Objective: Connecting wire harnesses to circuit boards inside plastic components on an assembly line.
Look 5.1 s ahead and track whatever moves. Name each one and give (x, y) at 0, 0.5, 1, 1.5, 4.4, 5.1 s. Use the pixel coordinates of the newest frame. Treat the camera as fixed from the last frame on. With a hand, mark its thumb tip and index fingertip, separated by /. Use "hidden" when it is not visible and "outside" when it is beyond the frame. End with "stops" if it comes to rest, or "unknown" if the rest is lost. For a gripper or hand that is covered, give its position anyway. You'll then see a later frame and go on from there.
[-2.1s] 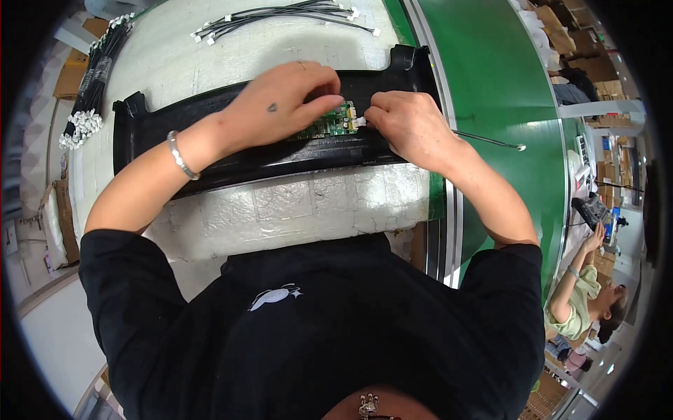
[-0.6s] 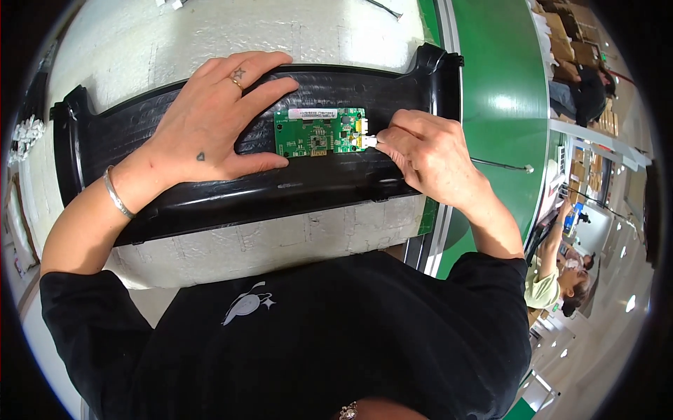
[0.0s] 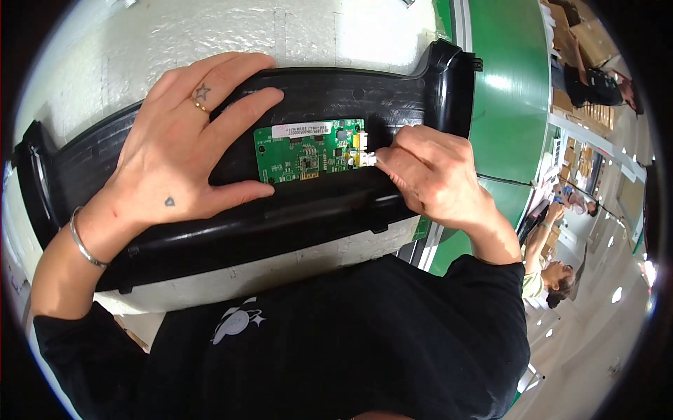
black plastic housing with green circuit board: (258, 173) (260, 175) (262, 167) (258, 171) (551, 121) (551, 121)
black cable with white connectors: (478, 175) (479, 169) (486, 176) (495, 188) (599, 318) hidden
right hand: (398, 169)/(395, 159) (400, 172)/(400, 162) (402, 165)/(403, 155) (394, 163)/(397, 159) outside outside

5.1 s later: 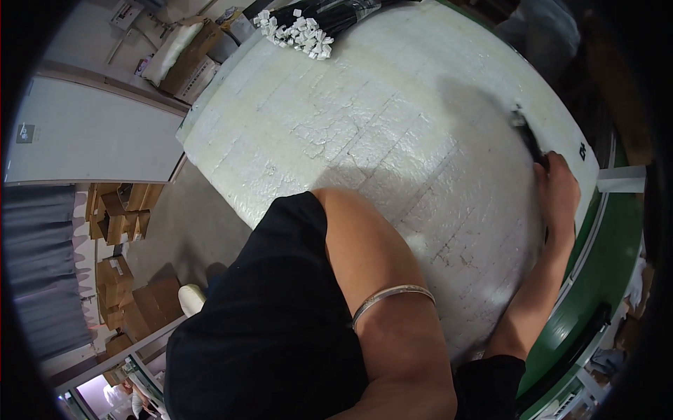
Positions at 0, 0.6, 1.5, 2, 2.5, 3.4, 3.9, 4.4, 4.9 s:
black cable with white connectors: (547, 226) (591, 243) (456, 255) (459, 258) (497, 208) (512, 232) (501, 222) (497, 219) hidden
small bunch of black cables: (536, 152) (567, 170) (575, 198) stops
right hand: (539, 164)/(546, 158) (556, 161)/(568, 149) (388, 287)/(383, 254) (387, 289)/(389, 269) (427, 206)/(436, 193) (440, 202)/(459, 208) (427, 199)/(447, 204) (424, 201)/(445, 203) unknown

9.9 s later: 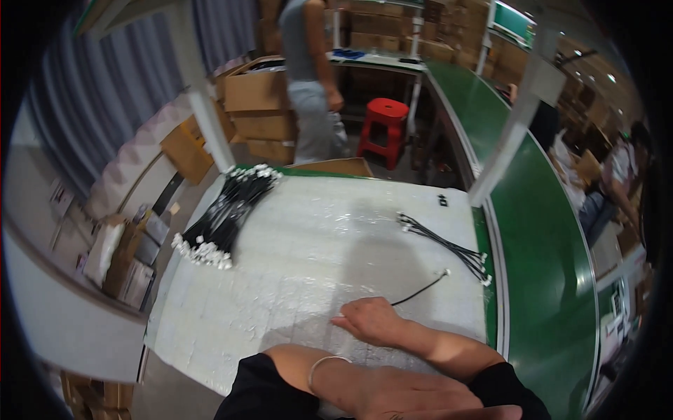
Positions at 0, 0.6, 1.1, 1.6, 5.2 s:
black cable with white connectors: (397, 303) (368, 317) (373, 326) (353, 315) (388, 310)
left hand: outside outside (454, 394)/(462, 400) outside unknown
right hand: (332, 322)/(350, 319) (304, 335)/(322, 330) (313, 346)/(312, 335) (296, 340)/(308, 338) (330, 322)/(332, 316)

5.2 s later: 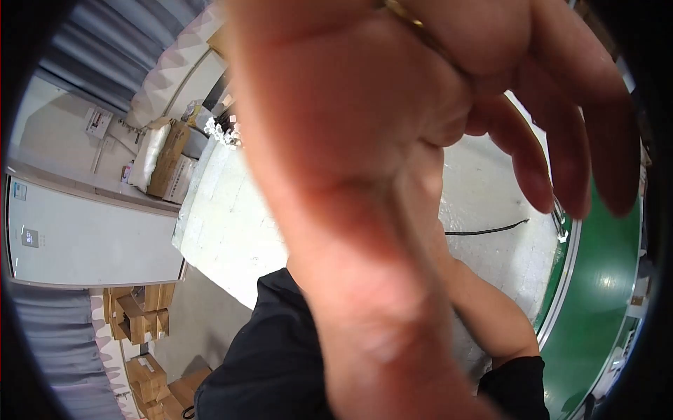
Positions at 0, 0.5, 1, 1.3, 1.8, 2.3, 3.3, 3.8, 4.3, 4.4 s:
black cable with white connectors: (457, 233) (449, 230) (453, 233) (454, 234) (493, 228) (450, 230) (448, 229) (466, 225) (446, 242) (446, 239)
right hand: (384, 231)/(389, 224) (380, 235)/(382, 226) (380, 234)/(383, 224) (380, 233)/(380, 218) (376, 235)/(381, 227) (378, 231)/(377, 214) (375, 231)/(376, 214) (374, 228)/(374, 211) (384, 233)/(389, 227) (383, 230)/(389, 225)

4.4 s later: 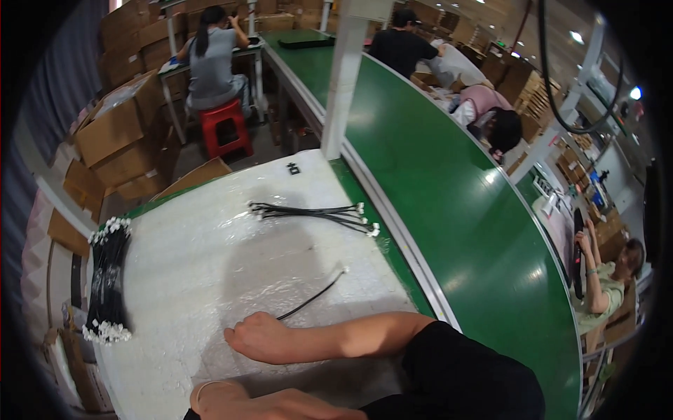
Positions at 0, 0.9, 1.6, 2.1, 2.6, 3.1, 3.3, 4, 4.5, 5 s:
black cable with white connectors: (288, 314) (281, 311) (276, 312) (273, 312) (279, 312) stops
left hand: outside outside/(415, 409) outside/(372, 410) outside outside/(416, 418) unknown

